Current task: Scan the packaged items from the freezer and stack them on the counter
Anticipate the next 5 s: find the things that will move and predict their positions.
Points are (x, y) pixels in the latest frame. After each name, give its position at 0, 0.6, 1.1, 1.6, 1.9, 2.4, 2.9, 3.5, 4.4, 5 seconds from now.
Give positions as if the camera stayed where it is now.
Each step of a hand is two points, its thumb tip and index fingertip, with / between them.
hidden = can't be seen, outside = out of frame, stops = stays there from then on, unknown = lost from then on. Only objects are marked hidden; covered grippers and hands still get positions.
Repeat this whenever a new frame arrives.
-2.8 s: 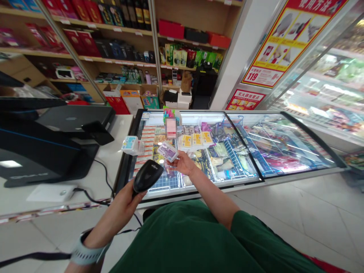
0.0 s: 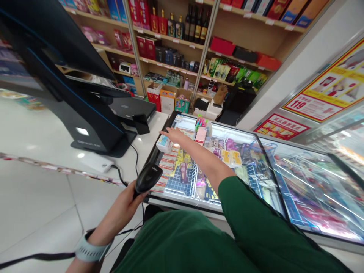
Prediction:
black barcode scanner: (148, 178) (148, 176) (153, 174) (172, 175) (183, 179) (186, 181) (184, 180) (183, 180) (164, 179) (146, 180)
clear pack with blue label: (164, 142) (164, 141) (171, 145) (189, 154) (197, 158) (199, 161) (229, 159) (226, 156) stops
left hand: (147, 191)/(148, 182) (147, 188)/(147, 181) (151, 186)/(151, 177) (169, 187)/(168, 179) (181, 192)/(179, 182) (185, 194)/(182, 183) (182, 193)/(179, 183) (182, 193)/(179, 182) (161, 191)/(161, 182) (144, 192)/(144, 183)
right hand: (171, 135)/(161, 133) (171, 137)/(163, 135) (177, 150)/(175, 139) (192, 162)/(199, 152) (200, 167)/(209, 158) (203, 170)/(211, 162) (228, 165)/(241, 164) (225, 161)/(238, 162) (191, 151)/(187, 142) (167, 137)/(161, 137)

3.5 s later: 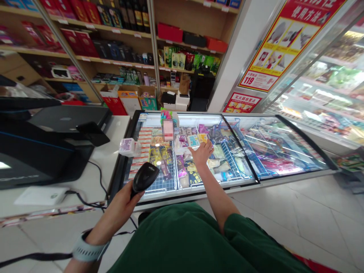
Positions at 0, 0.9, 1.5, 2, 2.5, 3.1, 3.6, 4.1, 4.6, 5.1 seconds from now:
black barcode scanner: (145, 177) (122, 184) (98, 192) (108, 187) (130, 178) (148, 177) stops
clear pack with purple label: (127, 145) (127, 145) (127, 146) (135, 146) (153, 152) (166, 153) (165, 153) (185, 144) (204, 138) (204, 139)
left hand: (144, 190)/(142, 181) (119, 197)/(121, 188) (95, 206)/(99, 197) (104, 199)/(107, 190) (128, 192)/(129, 184) (146, 191)/(145, 180) (147, 190)/(146, 180) (147, 189)/(145, 182) (146, 188)/(144, 179) (145, 188)/(143, 180)
right hand: (190, 146)/(202, 143) (154, 146)/(148, 139) (126, 140)/(118, 141) (140, 150)/(137, 140) (154, 159)/(159, 147) (168, 162)/(175, 150) (167, 162)/(174, 151) (183, 152)/(193, 145) (202, 142)/(212, 140) (202, 142)/(210, 139)

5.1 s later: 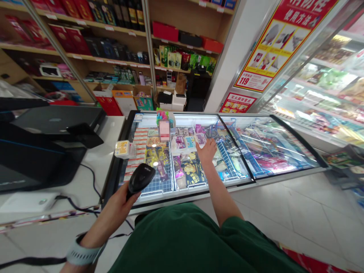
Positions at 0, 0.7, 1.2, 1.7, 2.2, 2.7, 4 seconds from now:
black barcode scanner: (142, 178) (105, 192) (87, 198) (100, 192) (131, 180) (150, 175) (147, 175)
clear pack with yellow label: (122, 148) (122, 148) (123, 148) (137, 148) (155, 152) (166, 156) (192, 141)
left hand: (140, 191)/(138, 183) (104, 207)/(104, 198) (88, 211)/(88, 207) (99, 205)/(100, 198) (128, 194)/(129, 186) (147, 189)/(147, 178) (144, 187)/(144, 178)
right hand: (199, 143)/(207, 139) (128, 154)/(133, 158) (120, 152)/(124, 152) (140, 151)/(142, 153) (163, 156)/(164, 155) (175, 160)/(176, 159) (197, 144)/(196, 150)

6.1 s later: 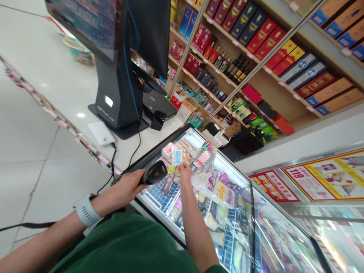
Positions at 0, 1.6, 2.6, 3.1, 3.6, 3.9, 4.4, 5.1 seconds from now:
black barcode scanner: (155, 173) (182, 200) (158, 172) (146, 164) (153, 165) (163, 170) (177, 180) (182, 183)
clear pack with blue label: (177, 157) (214, 186) stops
clear pack with red label: (169, 150) (169, 150) (169, 150) (170, 149) (174, 156) (182, 168) (199, 183) (199, 183)
left hand: (148, 184)/(152, 177) (174, 211)/(176, 203) (149, 180)/(156, 173) (138, 173)/(144, 166) (145, 173)/(149, 168) (156, 176)/(160, 171) (169, 187)/(173, 179) (173, 190)/(178, 182)
right hand: (182, 166)/(181, 167) (216, 192)/(213, 196) (180, 174)/(178, 178) (166, 150)/(168, 155) (177, 157)/(176, 159) (182, 175)/(181, 175) (201, 193)/(200, 192) (202, 194)/(202, 192)

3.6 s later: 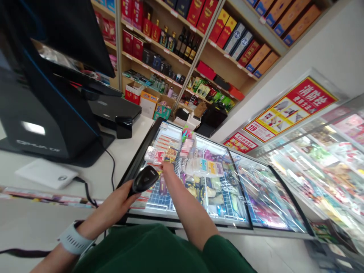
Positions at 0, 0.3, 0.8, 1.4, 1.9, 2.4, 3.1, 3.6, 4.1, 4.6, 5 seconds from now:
black barcode scanner: (145, 179) (157, 178) (175, 180) (180, 180) (181, 183) (182, 184) (179, 183) (179, 181) (171, 181) (144, 179) (132, 179)
clear pack with red label: (159, 157) (172, 165) (192, 171) (192, 171) (193, 172) (193, 173) (224, 169) stops
clear pack with purple label: (150, 154) (150, 154) (150, 154) (150, 154) (150, 154) (150, 154) (150, 154) (150, 154) (150, 154) (150, 154) (159, 158)
left hand: (141, 191)/(142, 183) (154, 188)/(155, 180) (172, 191)/(171, 181) (176, 191)/(177, 181) (178, 193)/(177, 185) (178, 194)/(179, 186) (177, 194)/(175, 183) (176, 192)/(174, 183) (168, 191)/(167, 183) (141, 192)/(141, 183) (128, 192)/(129, 185)
right hand: (163, 158)/(163, 159) (176, 171)/(174, 172) (198, 178)/(197, 177) (199, 178)/(198, 177) (200, 179)/(199, 178) (200, 181)/(199, 180) (229, 176)/(227, 176) (230, 176)/(226, 178) (191, 183)/(189, 187) (155, 159)/(156, 163) unknown

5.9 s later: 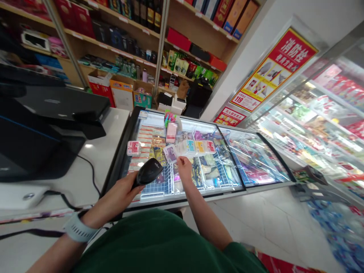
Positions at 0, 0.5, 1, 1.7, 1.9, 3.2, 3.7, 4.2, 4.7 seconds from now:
black barcode scanner: (150, 171) (177, 171) (180, 171) (177, 172) (175, 171) (115, 180) (98, 184) (123, 176) (170, 170)
clear pack with purple label: (170, 154) (192, 159) (193, 160) (202, 149) stops
clear pack with red label: (134, 148) (134, 148) (134, 148) (134, 148) (134, 148) (134, 148) (134, 147) (153, 149) (183, 158)
left hand: (145, 184)/(146, 175) (173, 182)/(173, 176) (176, 181)/(175, 175) (173, 182)/(172, 177) (172, 182)/(171, 175) (112, 193)/(111, 184) (98, 198)/(96, 192) (121, 188)/(120, 181) (166, 181)/(166, 171)
right hand: (179, 159)/(178, 158) (200, 165)/(200, 164) (202, 166)/(201, 165) (208, 156)/(206, 158) (207, 153)/(206, 155) unknown

